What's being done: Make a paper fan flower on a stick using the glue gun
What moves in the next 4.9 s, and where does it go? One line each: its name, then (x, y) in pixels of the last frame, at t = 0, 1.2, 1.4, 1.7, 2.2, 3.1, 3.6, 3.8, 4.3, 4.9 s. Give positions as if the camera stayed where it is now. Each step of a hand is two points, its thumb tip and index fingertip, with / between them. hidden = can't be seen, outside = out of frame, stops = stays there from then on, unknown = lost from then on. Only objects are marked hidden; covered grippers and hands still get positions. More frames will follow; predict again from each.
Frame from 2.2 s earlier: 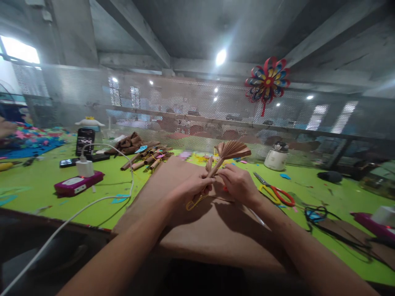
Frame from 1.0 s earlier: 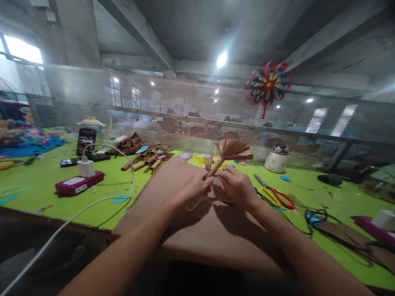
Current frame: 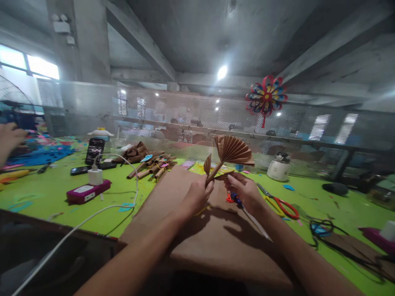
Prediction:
brown paper fan flower on a stick: (220, 164) (223, 168) (223, 168) (224, 167) (225, 167) (226, 167) stops

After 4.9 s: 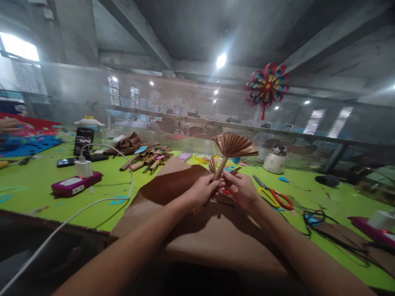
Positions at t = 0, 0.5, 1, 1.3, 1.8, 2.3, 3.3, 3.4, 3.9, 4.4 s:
brown paper fan flower on a stick: (223, 162) (224, 162) (223, 161) (223, 161) (222, 161) (222, 162) (216, 155) stops
left hand: (225, 182)/(225, 184) (222, 186)/(225, 185) (219, 183)/(222, 187) (219, 182)/(220, 187) (221, 181)/(219, 184) (216, 180)/(214, 186) (211, 174)/(210, 181) stops
right hand: (225, 173)/(223, 177) (222, 174)/(221, 177) (222, 175)/(221, 177) (221, 175)/(221, 177) (227, 170)/(224, 175) (225, 171)/(224, 176) (243, 164)/(227, 173) (241, 165)/(226, 173) (220, 174)/(217, 175) (218, 177)/(216, 178)

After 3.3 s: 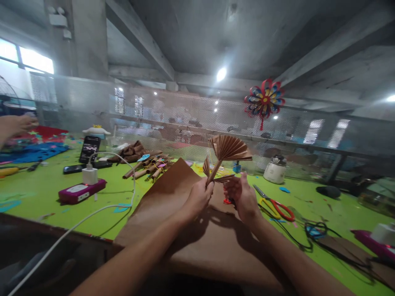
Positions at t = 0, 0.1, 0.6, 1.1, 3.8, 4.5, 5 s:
brown paper fan flower on a stick: (218, 164) (217, 164) (217, 164) (217, 166) (210, 157) (196, 176) hidden
blue glue gun: (230, 200) (230, 200) (230, 200) (230, 200) (230, 200) (230, 200) (239, 196)
left hand: (213, 183)/(212, 190) (213, 183)/(212, 190) (212, 183)/(211, 190) (214, 184)/(213, 189) (215, 177)/(216, 182) (198, 182)/(197, 187) unknown
right hand: (243, 174)/(228, 182) (242, 175)/(227, 182) (221, 183)/(219, 184) (219, 186)/(218, 187) (206, 189)/(204, 198) (219, 235)/(210, 243) (241, 185)/(246, 191)

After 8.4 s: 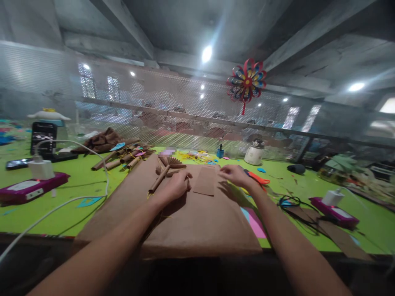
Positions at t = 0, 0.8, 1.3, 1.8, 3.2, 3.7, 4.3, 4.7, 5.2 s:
small brown paper piece: (204, 182) (193, 195) (184, 206) stops
light blue paper square: (246, 214) (246, 214) (246, 214) (248, 213) (257, 188) (207, 192) (211, 191) (209, 190) (209, 181)
left hand: (187, 180)/(192, 179) (184, 172)/(187, 176) (188, 173)/(191, 175) unknown

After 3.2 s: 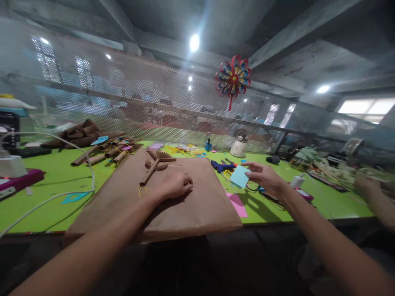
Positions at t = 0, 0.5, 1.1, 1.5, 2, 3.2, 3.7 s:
light blue paper square: (240, 176) (197, 182) (200, 181) (199, 180) (198, 172) (192, 177) (190, 176)
left hand: (193, 185)/(192, 188) (199, 191)/(204, 170) (199, 190)/(202, 171) (196, 184)/(196, 166) (195, 173)/(196, 174) (191, 172)/(190, 173) (190, 171)/(189, 170)
right hand: (245, 174)/(240, 167) (199, 176)/(196, 172) (203, 172)/(202, 172) (202, 171)/(202, 171) (200, 172)/(199, 165) (237, 168)/(239, 168) (238, 171)/(236, 171)

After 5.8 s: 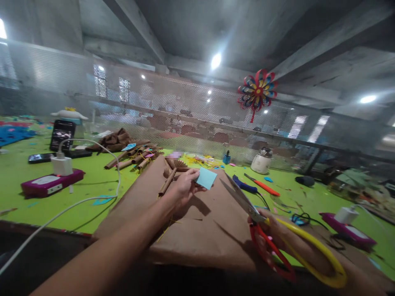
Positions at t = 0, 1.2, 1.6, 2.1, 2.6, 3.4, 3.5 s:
light blue paper square: (206, 178) (213, 184) (216, 186) (216, 186) (219, 190) (214, 185) (214, 186)
red and yellow scissors: (264, 224) hidden (255, 222) (254, 224) (247, 219) (243, 201) (232, 200)
left hand: (202, 172)/(202, 174) (208, 174)/(208, 177) (211, 176)/(211, 178) (211, 177)/(211, 178) (215, 180)/(214, 183) (210, 176)/(208, 179) (210, 177)/(209, 180)

